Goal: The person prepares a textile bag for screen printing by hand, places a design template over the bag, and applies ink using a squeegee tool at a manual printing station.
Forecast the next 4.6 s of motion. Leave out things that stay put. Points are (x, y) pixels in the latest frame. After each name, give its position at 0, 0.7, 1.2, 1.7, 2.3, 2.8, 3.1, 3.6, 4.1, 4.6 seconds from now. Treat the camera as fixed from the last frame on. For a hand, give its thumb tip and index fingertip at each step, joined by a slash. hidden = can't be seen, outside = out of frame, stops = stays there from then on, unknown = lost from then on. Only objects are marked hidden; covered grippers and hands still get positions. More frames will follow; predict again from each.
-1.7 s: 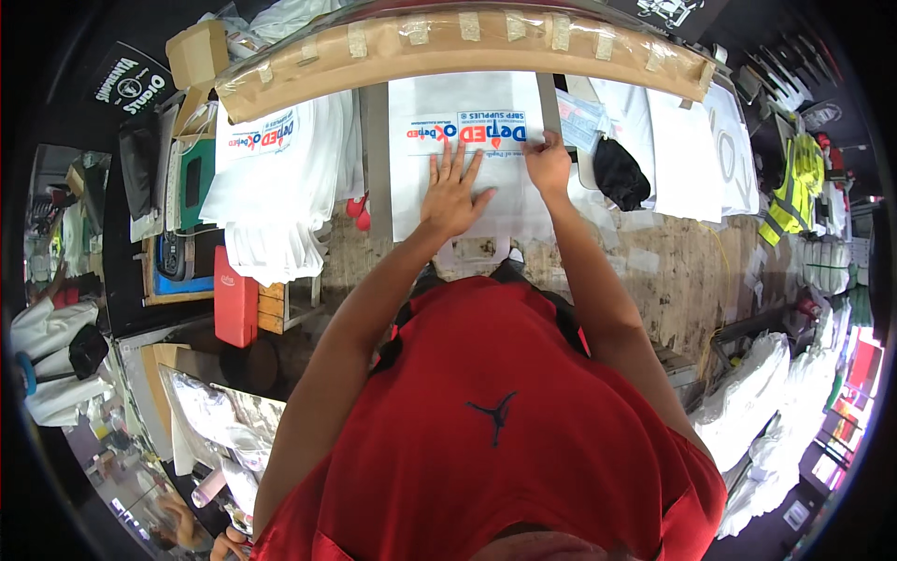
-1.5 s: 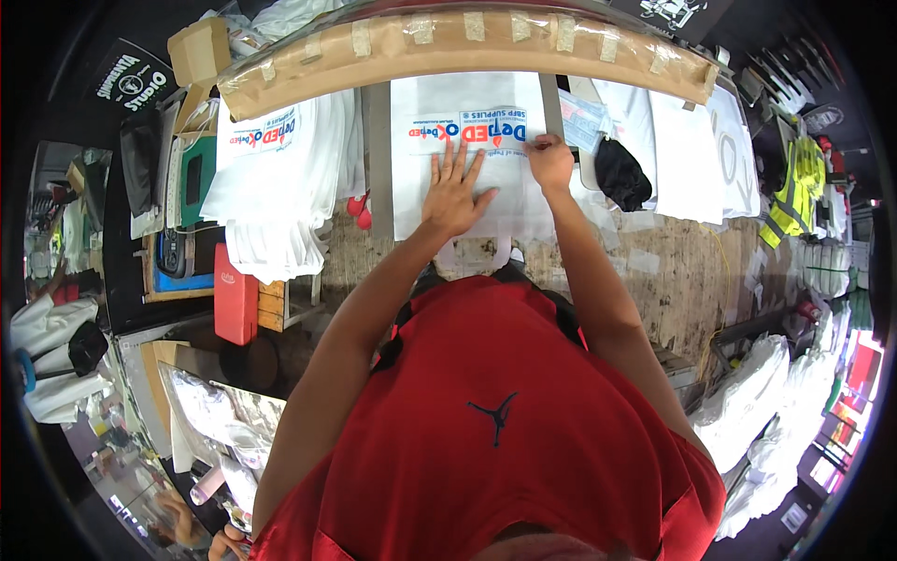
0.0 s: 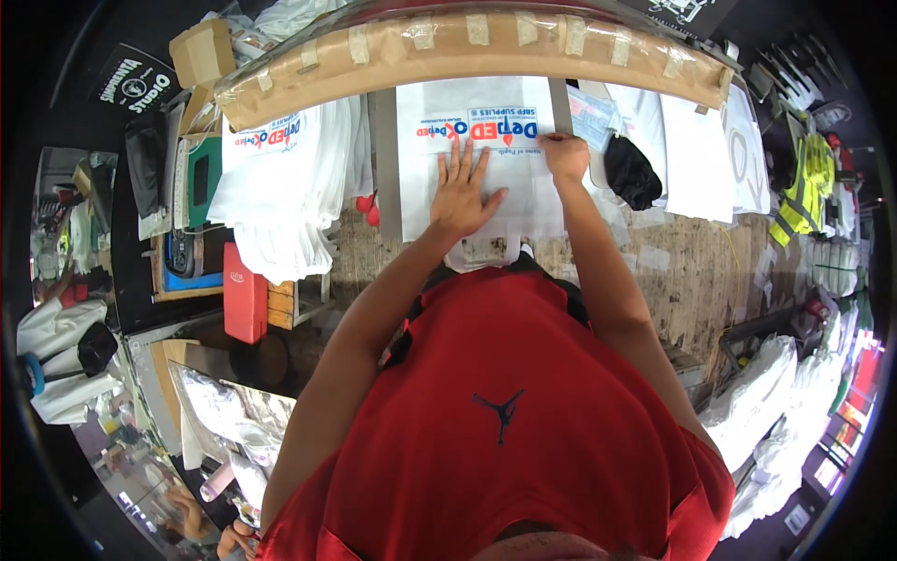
right hand: (539, 134)/(548, 136) (541, 144)/(556, 132) (510, 181)/(528, 148) (510, 179)/(525, 147) (513, 181)/(529, 149) (503, 181)/(520, 148) (502, 165)/(519, 134) (501, 141)/(505, 126) (484, 147)/(487, 123) (486, 149)/(489, 123)

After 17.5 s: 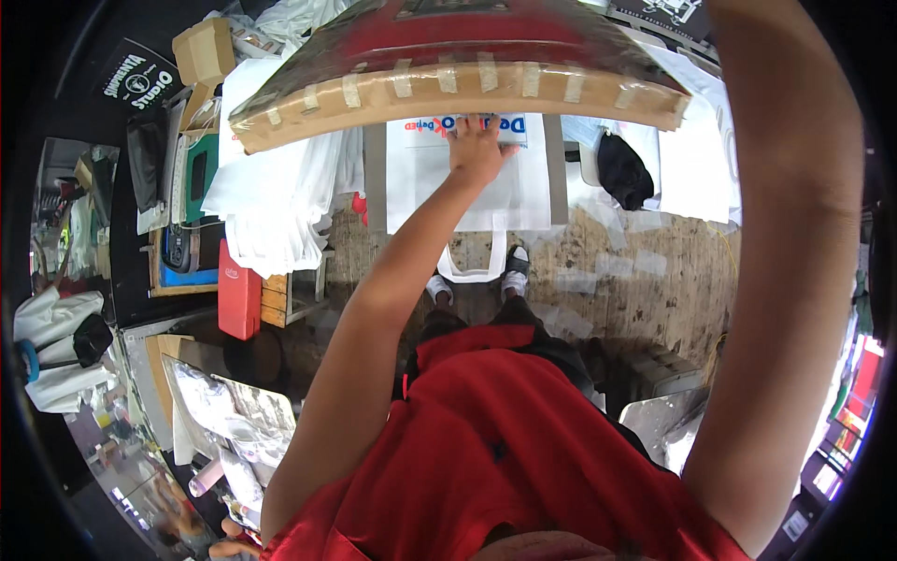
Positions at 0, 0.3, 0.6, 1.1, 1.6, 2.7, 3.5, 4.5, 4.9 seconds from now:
white tote bag: (467, 165) (467, 165) (467, 165) (467, 165) (467, 165) (467, 165) (470, 219) stops
red heat press lid with lever: hidden hidden (451, 142) (450, 123) (456, 104) (461, 131) (468, 134) stops
left hand: (514, 146)/(495, 116) (534, 284)/(536, 256) (480, 170)/(490, 157) (528, 183)/(506, 135) (502, 197)/(470, 150) (417, 337)/(415, 335) (440, 236)/(448, 241) (443, 226)/(449, 244) (443, 227)/(445, 246)

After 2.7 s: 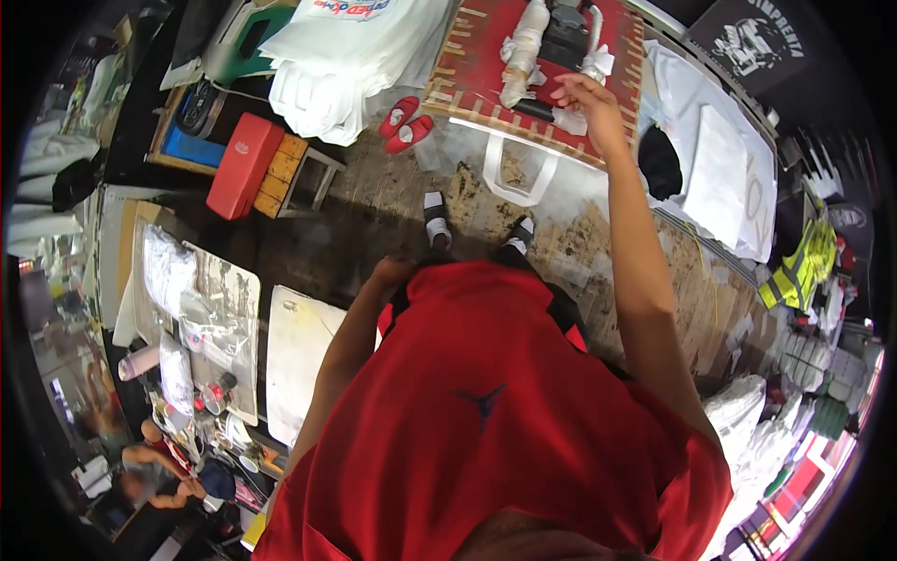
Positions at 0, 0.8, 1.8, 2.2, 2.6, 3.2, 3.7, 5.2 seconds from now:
left hand: (412, 262)/(408, 262) (486, 149)/(489, 158) (492, 139)/(492, 158) (493, 140)/(488, 159) (492, 141)/(489, 159) (490, 143)/(490, 162) (486, 143)/(494, 162) (493, 133)/(491, 172)
right hand: (567, 88)/(559, 89) (543, 168)/(538, 169) (547, 153)/(539, 156) (544, 153)/(537, 158) (547, 157)/(540, 161) (546, 159)/(539, 166) (546, 158)/(539, 165) (550, 149)/(535, 167)

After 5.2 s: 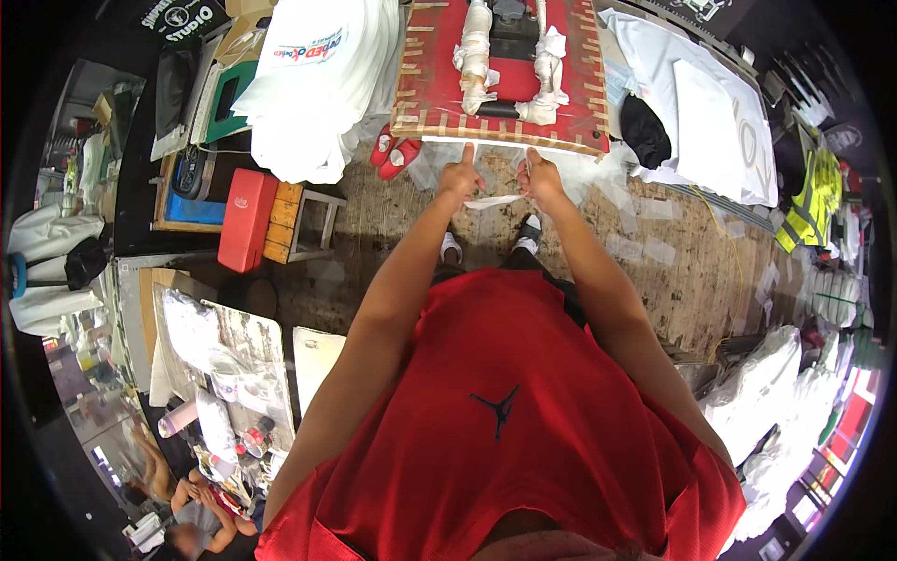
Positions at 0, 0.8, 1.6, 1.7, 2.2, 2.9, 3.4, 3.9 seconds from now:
red heat press lid with lever: (506, 67) (506, 67) (506, 67) (506, 67) (506, 67) (501, 47) (505, 40) (504, 47)
left hand: (471, 140)/(479, 179) (468, 140)/(479, 184) (467, 138)/(480, 181) (468, 137)/(481, 181) (466, 144)/(472, 177) (512, 9)/outside (510, 12)/outside (508, 8)/(465, 9)
right hand: (530, 143)/(520, 164) (527, 143)/(519, 169) (528, 141)/(520, 167) (529, 141)/(521, 166) (531, 162)/(533, 170) (487, 99)/(503, 99) (492, 94)/(501, 90) (493, 106)/(498, 94)

